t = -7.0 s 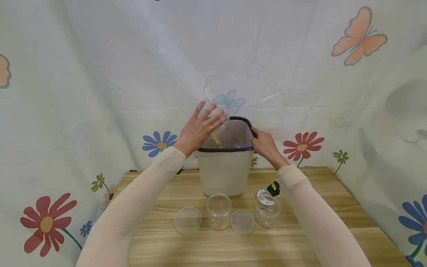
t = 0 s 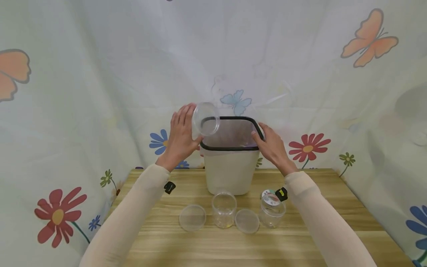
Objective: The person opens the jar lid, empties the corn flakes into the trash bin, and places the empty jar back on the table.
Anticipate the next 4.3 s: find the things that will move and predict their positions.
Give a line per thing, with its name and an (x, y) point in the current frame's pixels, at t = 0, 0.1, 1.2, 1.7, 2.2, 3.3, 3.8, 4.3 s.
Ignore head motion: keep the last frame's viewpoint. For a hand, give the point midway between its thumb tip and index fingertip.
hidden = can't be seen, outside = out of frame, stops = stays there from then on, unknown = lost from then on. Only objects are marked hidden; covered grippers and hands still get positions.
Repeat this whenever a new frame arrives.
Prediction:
clear plastic jar: (204, 120) (202, 121) (183, 146) (183, 161) (184, 170) (187, 185) stops
left hand: (204, 122) (202, 123) (185, 146) (185, 160) (186, 170) (189, 183) stops
right hand: (258, 128) (258, 128) (252, 136) (251, 142) (248, 146) (250, 160) (250, 163) (250, 167)

